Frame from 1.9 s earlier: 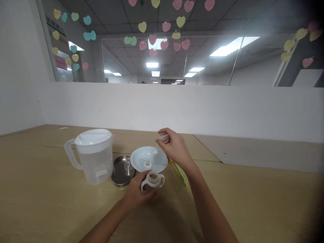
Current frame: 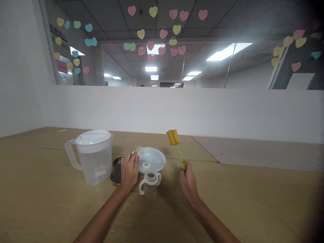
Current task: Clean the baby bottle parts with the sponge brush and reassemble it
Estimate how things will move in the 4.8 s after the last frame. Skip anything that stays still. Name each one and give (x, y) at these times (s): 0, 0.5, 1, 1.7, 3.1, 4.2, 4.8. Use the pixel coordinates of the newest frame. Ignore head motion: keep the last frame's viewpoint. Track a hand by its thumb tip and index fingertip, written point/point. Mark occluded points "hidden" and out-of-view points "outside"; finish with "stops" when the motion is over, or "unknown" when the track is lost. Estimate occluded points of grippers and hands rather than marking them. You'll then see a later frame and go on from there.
weighted straw with round disc: (138, 151) (142, 157) (132, 149) (152, 158) stops
yellow sponge brush with green handle: (177, 146) (157, 158) (171, 155) (171, 156) (168, 168) stops
clear plastic pitcher with white lid: (95, 157) (95, 157) (95, 157) (95, 157) (95, 157) hidden (120, 155)
clear dome bottle cap: hidden hidden hidden (144, 168) (140, 165) (142, 158) (142, 158)
left hand: (137, 157)/(140, 154) (136, 161)/(140, 158) (139, 155)/(139, 154) (149, 167)/(151, 164) (141, 165)/(141, 159) unknown
right hand: (182, 168)/(180, 162) (171, 174)/(167, 171) (177, 169)/(174, 172) (178, 172)/(174, 172) (176, 179)/(172, 171) stops

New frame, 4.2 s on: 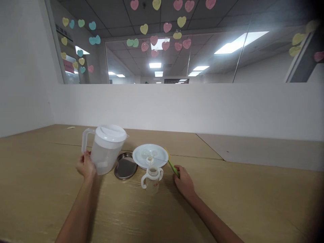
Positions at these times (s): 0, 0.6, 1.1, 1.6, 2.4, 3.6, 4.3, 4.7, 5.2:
weighted straw with round disc: (154, 154) (154, 154) (154, 154) (154, 154) (154, 154) (154, 149) (152, 138) (137, 138) (130, 154)
yellow sponge brush with green handle: (171, 164) (171, 164) (171, 163) (170, 164) (171, 163) (175, 162) (171, 151) (166, 155) (165, 156)
clear plastic pitcher with white lid: hidden (124, 150) (119, 148) (106, 148) hidden (100, 152) stops
right hand: (177, 175)/(174, 167) (178, 175)/(175, 166) (178, 175)/(176, 166) (177, 175)/(175, 166) (177, 174)/(176, 166) (182, 170)/(179, 165) (176, 168)/(172, 160) (174, 170)/(169, 162) (173, 170)/(169, 162)

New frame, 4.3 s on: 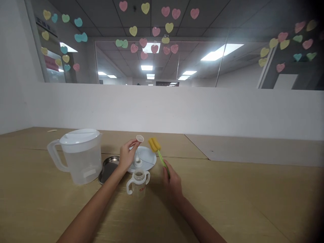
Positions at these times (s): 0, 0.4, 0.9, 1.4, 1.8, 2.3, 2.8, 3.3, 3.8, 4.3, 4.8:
weighted straw with round disc: (139, 140) (123, 140) (116, 157) (112, 160) (107, 163) stops
yellow sponge brush with green handle: (159, 153) (154, 156) (153, 157) (152, 159) (153, 159) (147, 164) (142, 166) (152, 157) (155, 156) (162, 150) (162, 150)
clear dome bottle cap: (133, 157) (133, 157) (133, 157) (133, 157) (132, 156) (131, 156) (130, 158) (115, 161) (114, 163) (113, 166) (113, 166)
left hand: (140, 143)/(141, 141) (123, 144)/(123, 142) (116, 159)/(116, 157) (121, 156)/(121, 154) (132, 156)/(131, 152) (128, 157)/(130, 150) (126, 156)/(129, 149) (117, 161)/(116, 152) (130, 154)/(132, 149) (136, 162)/(136, 159) (133, 154)/(133, 155)
right hand: (163, 169)/(160, 161) (161, 171)/(157, 163) (161, 171)/(157, 164) (161, 171)/(157, 164) (161, 171)/(157, 165) (160, 180)/(154, 172) (158, 180)/(152, 173) (162, 172)/(158, 164) (163, 171)/(160, 163) (168, 171)/(161, 166) (167, 170)/(161, 166)

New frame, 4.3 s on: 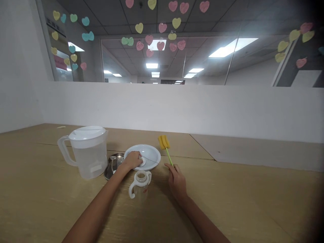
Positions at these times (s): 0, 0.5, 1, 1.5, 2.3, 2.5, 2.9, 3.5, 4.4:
yellow sponge brush with green handle: (167, 150) (167, 150) (166, 150) (165, 151) (165, 152) (165, 152) (164, 152) (158, 153) (156, 155)
clear silicone nipple: (141, 158) (138, 154) (138, 156) (139, 159) (140, 160) (140, 160) (141, 157) (125, 147) hidden
left hand: (140, 160)/(140, 158) (137, 153)/(137, 154) (139, 155)/(139, 159) (138, 160)/(141, 161) (137, 162)/(141, 160) (137, 162)/(140, 162) (144, 159)/(143, 156) (127, 151)/(128, 147) (123, 167)/(124, 163)
right hand: (172, 171)/(165, 165) (172, 170)/(165, 166) (171, 170)/(164, 166) (171, 171)/(164, 167) (171, 171)/(164, 167) (171, 171)/(164, 167) (170, 171)/(164, 167) (169, 175)/(161, 169) (168, 175)/(160, 171)

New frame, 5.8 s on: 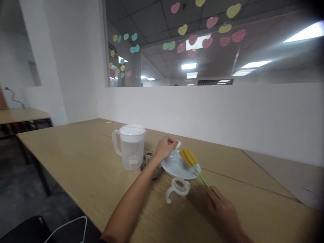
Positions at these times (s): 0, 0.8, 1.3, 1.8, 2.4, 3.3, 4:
baby bottle with white handles: (179, 194) (179, 194) (179, 194) (179, 194) (178, 198) (162, 136) (170, 143)
yellow sponge brush with green handle: (194, 167) (196, 166) (195, 167) (196, 168) (196, 168) (186, 144) (183, 149)
white screw collar ring: (177, 144) (161, 152) (154, 169) (155, 173) stops
left hand: (177, 141)/(174, 143) (163, 153)/(161, 147) (155, 170)/(154, 163) (157, 174)/(158, 167) (181, 211)/(187, 193) (167, 140)/(169, 130) (173, 148)/(179, 137)
right hand: (209, 196)/(200, 187) (211, 195)/(201, 187) (211, 196)/(200, 188) (211, 196)/(201, 188) (212, 195)/(202, 188) (211, 150)/(204, 152) (197, 159)/(192, 154)

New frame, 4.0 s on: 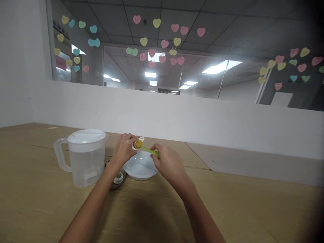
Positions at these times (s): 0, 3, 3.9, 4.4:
baby bottle with white handles: (133, 144) (143, 189) stops
yellow sponge brush with green handle: (144, 148) (166, 177) stops
thin wire straw brush: (146, 167) (152, 161) (163, 141) (158, 143)
right hand: (155, 155)/(151, 151) (160, 154)/(156, 155) (186, 142)/(179, 134) (176, 142)/(169, 135)

